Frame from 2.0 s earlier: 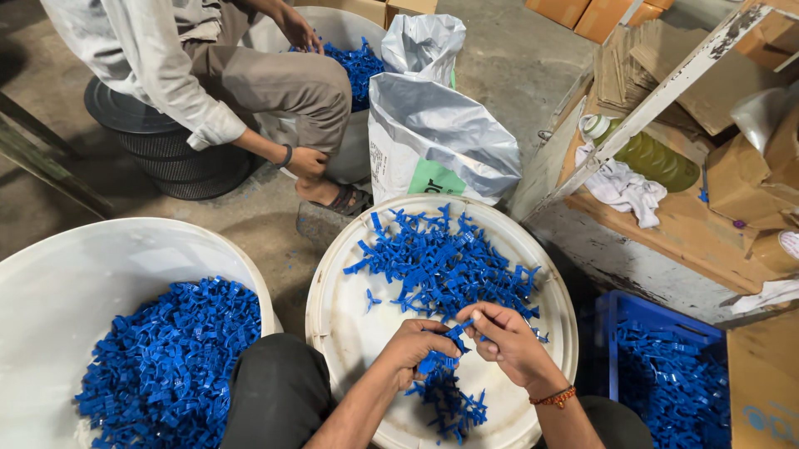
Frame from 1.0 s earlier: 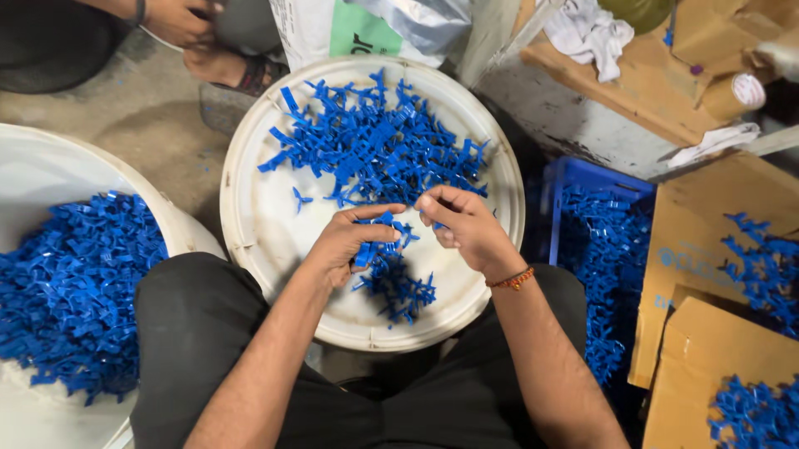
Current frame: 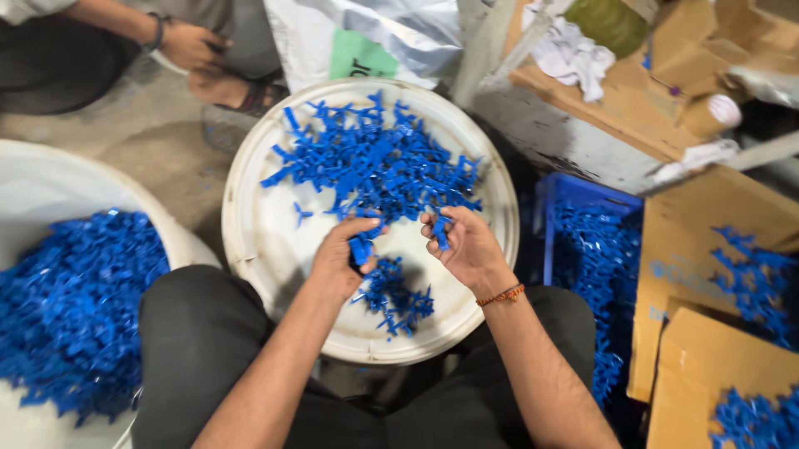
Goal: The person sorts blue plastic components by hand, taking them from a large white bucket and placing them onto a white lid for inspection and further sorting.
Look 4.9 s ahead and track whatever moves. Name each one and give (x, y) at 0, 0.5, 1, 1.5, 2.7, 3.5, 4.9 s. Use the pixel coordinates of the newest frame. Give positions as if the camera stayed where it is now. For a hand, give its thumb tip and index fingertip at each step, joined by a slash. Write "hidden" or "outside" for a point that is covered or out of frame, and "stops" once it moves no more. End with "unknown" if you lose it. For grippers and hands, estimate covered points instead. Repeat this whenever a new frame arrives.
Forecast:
handful of blue plastic pieces: (362, 243) (348, 251) (324, 243) (101, 274) hidden hidden hidden
left hand: (373, 222)/(371, 219) (351, 230)/(360, 232) (330, 221)/(336, 220) (86, 248)/(108, 238) (372, 228)/(373, 225) (399, 232)/(393, 230) (396, 226)/(398, 257)
right hand: (447, 211)/(438, 214) (355, 256)/(344, 221) (470, 208)/(469, 197) (475, 206)/(477, 194) (471, 239)/(492, 211) (431, 235)/(436, 219) (402, 250)/(396, 242)

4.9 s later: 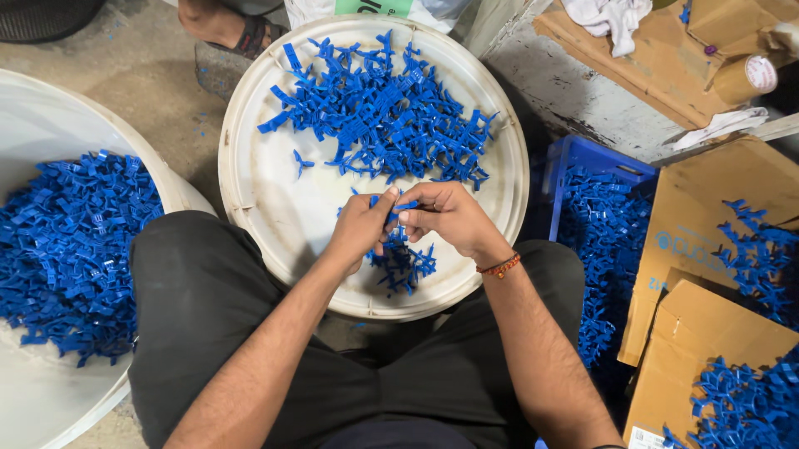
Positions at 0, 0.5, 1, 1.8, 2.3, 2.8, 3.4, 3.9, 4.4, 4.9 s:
handful of blue plastic pieces: (392, 215) (382, 209) (359, 201) (367, 218) (393, 229) (394, 238) (375, 221) (371, 225) (360, 204) (371, 183)
left hand: (396, 189)/(397, 222) (375, 173)/(389, 198) (354, 173)/(362, 195) (377, 191)/(369, 205) (398, 195)/(406, 210) (411, 213)/(411, 227) (395, 186)/(376, 203) (398, 189)/(379, 206) (367, 172)/(365, 183) (386, 175)/(384, 186)
right hand: (403, 215)/(396, 206) (406, 215)/(399, 205) (393, 226)/(386, 216) (421, 217)/(418, 211) (412, 199)/(408, 206) (413, 193)/(407, 197) (492, 178)/(496, 173) (449, 200)/(462, 203) (421, 190)/(417, 198) (407, 203)/(396, 197)

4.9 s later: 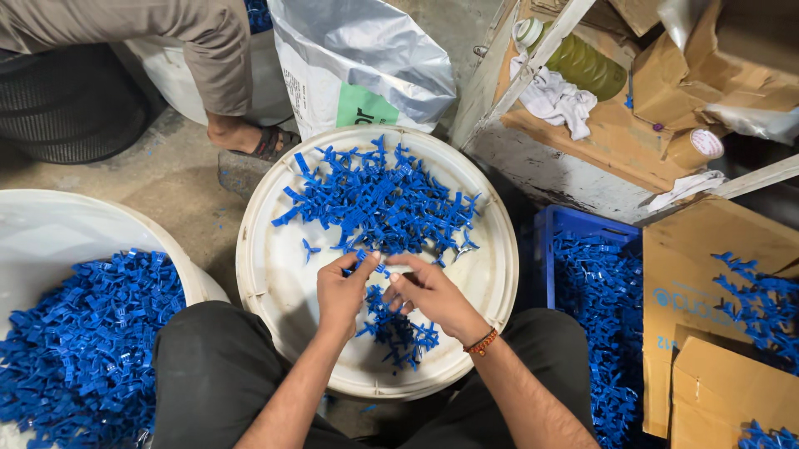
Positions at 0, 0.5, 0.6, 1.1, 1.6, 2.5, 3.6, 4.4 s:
handful of blue plastic pieces: (363, 263) (370, 290) (380, 295) (390, 296) (398, 302) (370, 291) (363, 279) (365, 285)
left hand: (376, 255)/(375, 265) (380, 262)/(380, 270) (396, 273)/(396, 271) (414, 287)/(417, 280) (412, 279)/(409, 291) (388, 264)/(374, 276) (382, 268)/(380, 278) (376, 253)/(373, 260)
right hand: (395, 278)/(385, 273) (415, 254)/(402, 257) (415, 252)/(404, 252) (414, 253)/(406, 255) (413, 256)/(410, 258) (452, 293)/(444, 276) (406, 312)/(411, 303) (436, 258)/(429, 255)

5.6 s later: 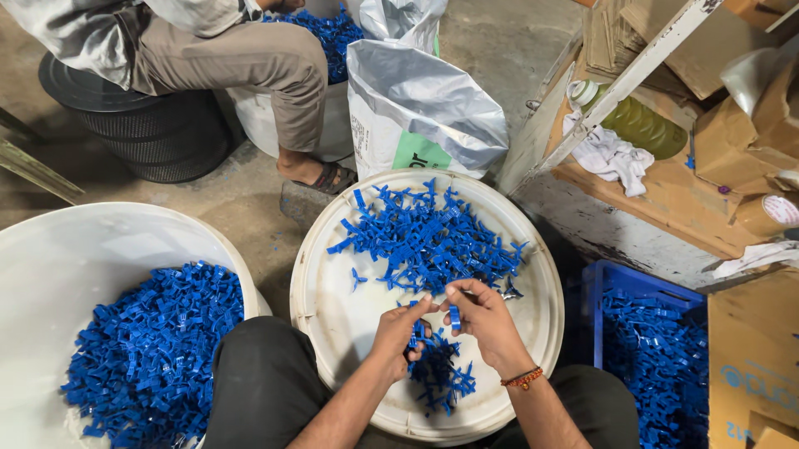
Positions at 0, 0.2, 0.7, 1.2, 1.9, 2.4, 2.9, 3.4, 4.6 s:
handful of blue plastic pieces: (416, 329) (415, 331) (411, 316) (403, 312) (395, 307) (427, 318) (423, 325) (403, 304) (415, 307)
left hand: (428, 297)/(436, 313) (420, 289)/(429, 309) (405, 272)/(423, 303) (415, 285)/(414, 293) (406, 293)/(405, 298) (437, 308)/(436, 314) (439, 312)/(437, 312) (409, 283)/(413, 289) (421, 287)/(417, 297)
right hand: (451, 292)/(446, 291) (440, 302)/(435, 282) (482, 285)/(490, 271) (465, 303)/(466, 303) (448, 314)/(452, 331) (450, 301)/(445, 301) (443, 292)/(438, 292) (478, 303)/(474, 294) (450, 305)/(439, 295)

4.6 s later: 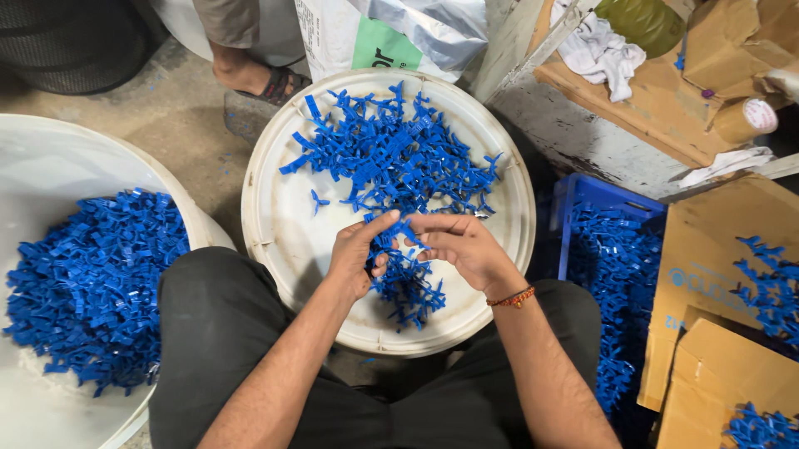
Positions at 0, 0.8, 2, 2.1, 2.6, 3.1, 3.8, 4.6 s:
handful of blue plastic pieces: (387, 239) (391, 235) (365, 222) (364, 220) (363, 227) (371, 238) (346, 226) hidden
left hand: (394, 217)/(389, 228) (405, 233)/(405, 226) (379, 215)/(376, 209) (378, 215)/(375, 207) (375, 221)/(372, 214) (378, 226)/(376, 226) (357, 210)/(353, 207) outside/(17, 273)
right hand: (426, 236)/(414, 225) (427, 221)/(429, 214) (452, 228)/(443, 213) (444, 245)/(434, 232) (434, 229)/(433, 225) (406, 240)/(407, 226) (443, 235)/(445, 233) (464, 205)/(462, 203)

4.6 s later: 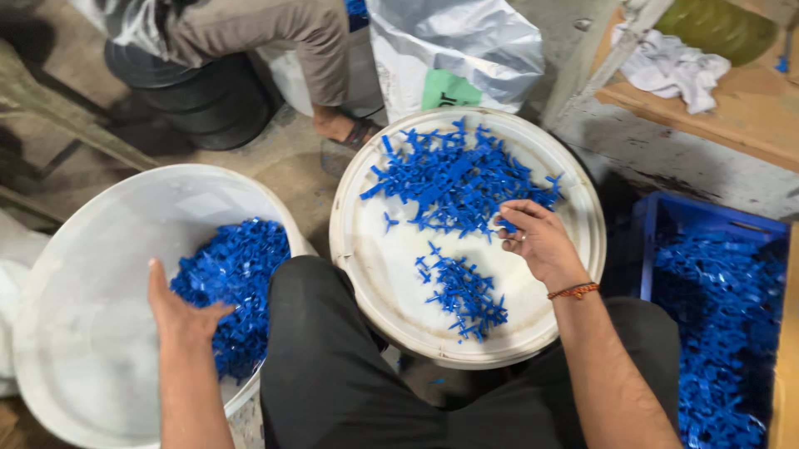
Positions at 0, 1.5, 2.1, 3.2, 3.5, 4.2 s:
handful of blue plastic pieces: hidden (468, 233) (456, 238) (428, 230) (434, 229) (439, 232)
left hand: (150, 263)/(185, 266) (463, 245)/(455, 236) (467, 239)/(464, 244) (449, 222)/(439, 224) (442, 218)/(446, 235) (447, 221)/(449, 229)
right hand: (508, 211)/(506, 209) (469, 235)/(474, 235) (491, 221)/(486, 227) (469, 234)/(464, 241) (462, 246)/(456, 252) (465, 250)/(454, 255)

